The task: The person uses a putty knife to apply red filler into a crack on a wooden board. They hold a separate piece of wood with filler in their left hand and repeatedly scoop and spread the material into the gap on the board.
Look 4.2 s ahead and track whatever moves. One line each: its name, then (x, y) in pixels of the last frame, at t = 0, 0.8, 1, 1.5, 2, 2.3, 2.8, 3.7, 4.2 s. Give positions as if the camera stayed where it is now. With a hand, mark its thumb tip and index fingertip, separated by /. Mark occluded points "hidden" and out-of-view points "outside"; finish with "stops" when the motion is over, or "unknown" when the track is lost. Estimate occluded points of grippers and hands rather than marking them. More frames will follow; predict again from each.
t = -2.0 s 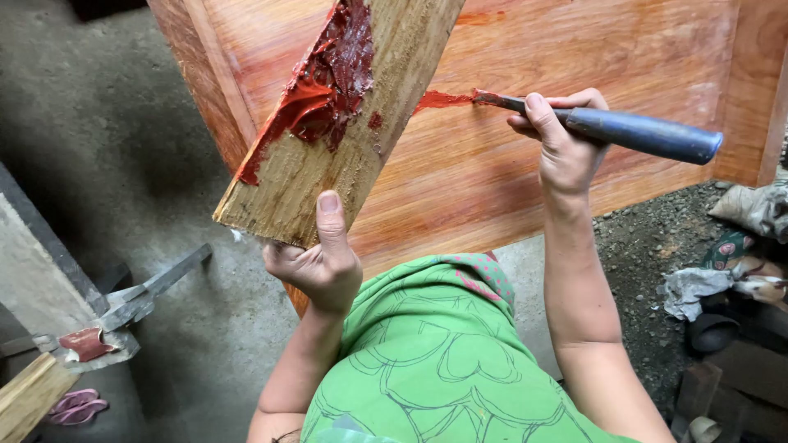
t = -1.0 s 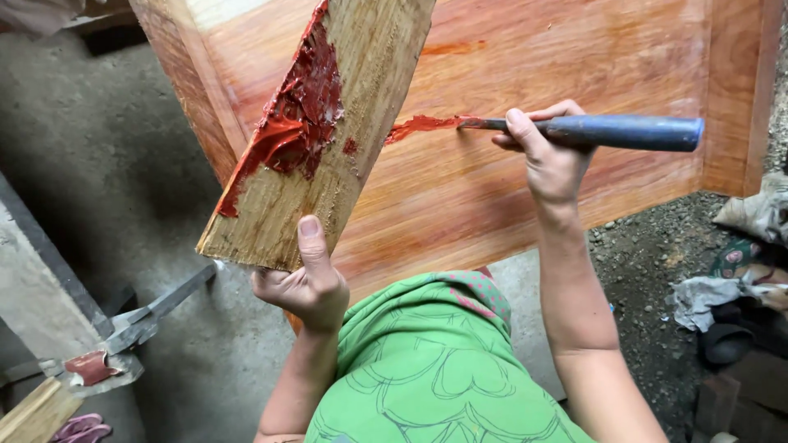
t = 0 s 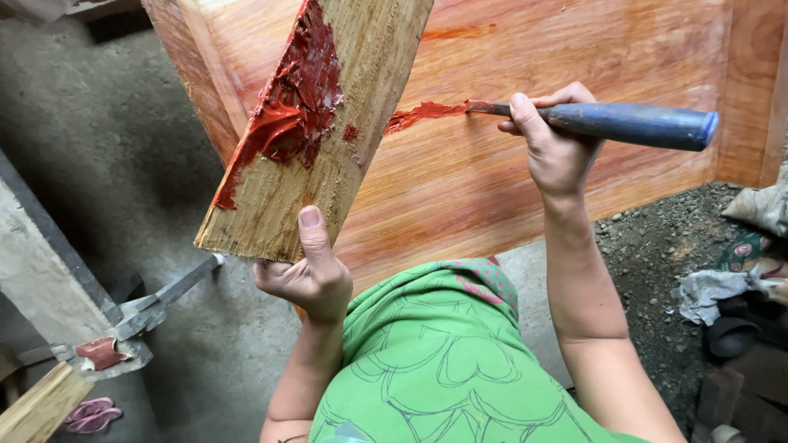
blue-handled putty knife: (591, 119) (602, 127) (586, 132) (596, 133) (593, 149) (600, 111) (587, 95) (582, 94) (582, 146)
right hand: (519, 94)/(537, 107) (529, 98)/(552, 111) (518, 95)/(540, 116) (534, 99)/(555, 119) (514, 136)/(525, 137) (517, 107)/(545, 95) (509, 98)/(541, 89) (505, 98)/(536, 91) (521, 122)/(548, 119)

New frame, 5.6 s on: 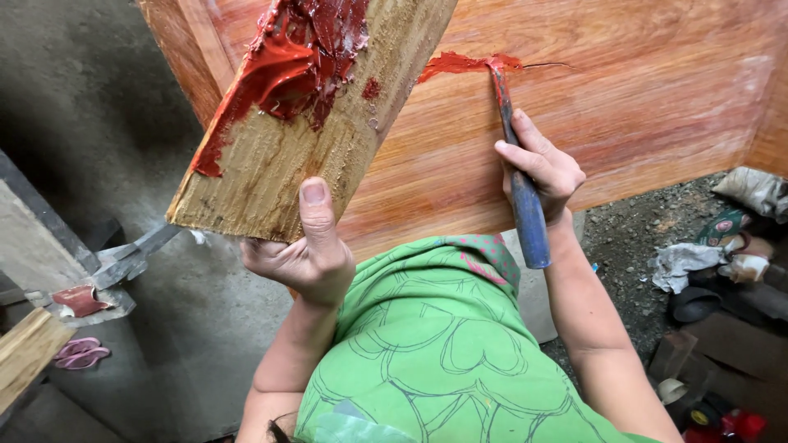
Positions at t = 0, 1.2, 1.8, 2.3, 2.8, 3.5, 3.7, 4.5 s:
blue-handled putty knife: (518, 170) (635, 71) (642, 75) (641, 81) (601, 118) (613, 118) (608, 119) (641, 113)
left hand: (323, 175)/(263, 169) (312, 180)/(284, 170) (311, 180)/(289, 170) (313, 180)/(289, 167) (314, 180)/(283, 167) (315, 182)/(294, 173) (315, 181)/(284, 169) (320, 175)/(273, 168)
right hand: (504, 143)/(496, 151) (553, 47)/(576, 54) (572, 50)/(591, 61) (577, 51)/(600, 62) (525, 72)/(548, 71) (540, 72)/(565, 73) (539, 77)/(561, 78) (557, 70)/(582, 83)

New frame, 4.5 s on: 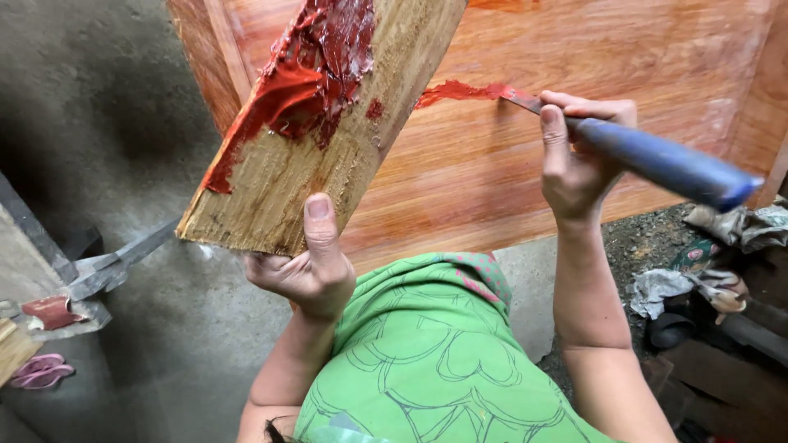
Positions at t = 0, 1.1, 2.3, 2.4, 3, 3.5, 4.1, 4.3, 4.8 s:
blue-handled putty knife: (625, 145) (650, 94) (655, 113) (645, 112) (641, 106) (665, 120) (640, 115) (612, 123) (629, 148)
right hand: (550, 102)/(572, 116) (575, 82)/(616, 83) (584, 84)/(624, 92) (567, 85)/(604, 90) (554, 84)/(585, 87) (588, 91)/(622, 98) (550, 77)/(563, 83) (539, 84)/(548, 86) (547, 103)/(572, 113)

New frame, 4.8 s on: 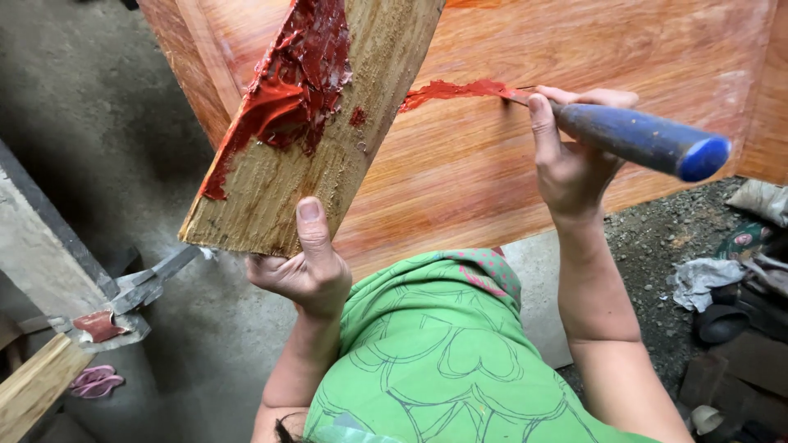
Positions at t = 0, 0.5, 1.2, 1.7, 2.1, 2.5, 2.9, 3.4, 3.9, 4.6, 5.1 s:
small wooden plank with red filler: (336, 84) (418, 102) (432, 105) (433, 119) (438, 120) (412, 112) (371, 143) (263, 182) (304, 144) stops
blue-handled putty knife: (611, 129) (667, 137) (673, 207) (663, 200) (671, 173) (635, 180) (536, 274) (579, 293) (550, 198) (535, 187) (564, 191)
left hand: (313, 196)/(275, 188) (363, 210)/(333, 181) (378, 226)/(360, 207) (386, 228)/(367, 218) (388, 225)/(366, 208) (371, 219)/(359, 251) (344, 252)/(329, 290) (239, 277)/(206, 250) (261, 247)/(248, 229) (268, 242)/(257, 226) (265, 243)/(258, 228)
right hand: (525, 93)/(550, 101) (622, 105)/(664, 120) (542, 145)/(623, 147) (543, 149)/(611, 155) (558, 145)/(615, 143) (511, 148)/(519, 133) (459, 219)/(486, 210) (541, 222)/(558, 223) (519, 136)/(529, 140) (511, 130)/(519, 133) (542, 132)/(549, 139)

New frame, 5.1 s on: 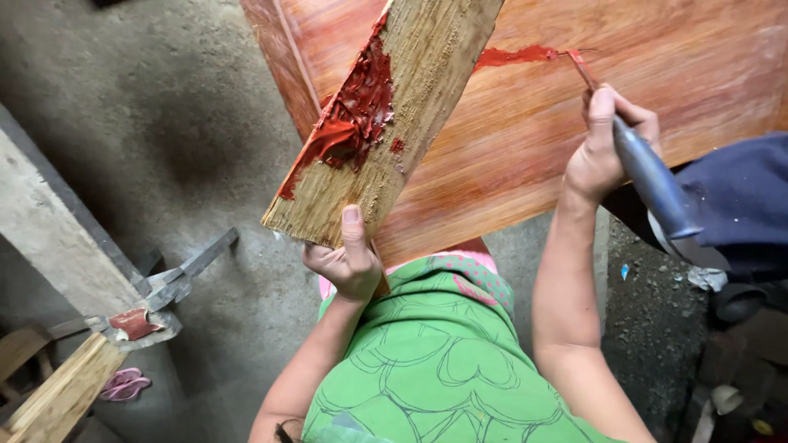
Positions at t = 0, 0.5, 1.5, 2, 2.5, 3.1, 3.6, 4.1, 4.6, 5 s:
blue-handled putty knife: (630, 148) (615, 140) (625, 129) (621, 128) (645, 115) (668, 81) (659, 50) (670, 53) (708, 88) (688, 118)
right hand: (609, 92)/(613, 99) (598, 95)/(604, 103) (582, 71)/(586, 83) (578, 76)/(582, 86) (596, 62)/(599, 77) (592, 53)/(611, 52) (581, 48)/(600, 48) (596, 52)/(609, 51) (655, 43)/(660, 60) (624, 78)/(640, 91)

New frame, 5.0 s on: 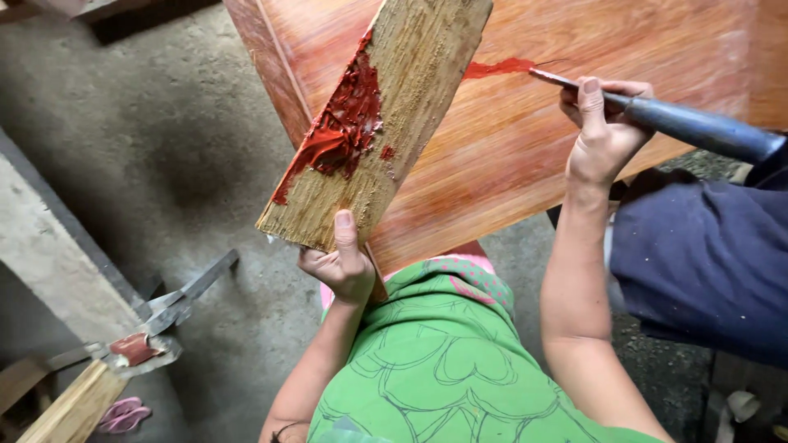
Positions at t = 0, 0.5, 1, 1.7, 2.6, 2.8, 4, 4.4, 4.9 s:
blue-handled putty knife: (655, 113) (633, 124) (618, 127) (600, 137) (612, 125) (622, 119) (616, 127) (629, 121) (636, 91)
right hand: (593, 79)/(609, 91) (582, 76)/(598, 83) (575, 81)/(589, 91) (569, 88)/(576, 98) (566, 79)/(577, 89) (569, 76)/(580, 87) (570, 81)/(581, 92) (585, 72)/(592, 83) (574, 69)/(592, 72)

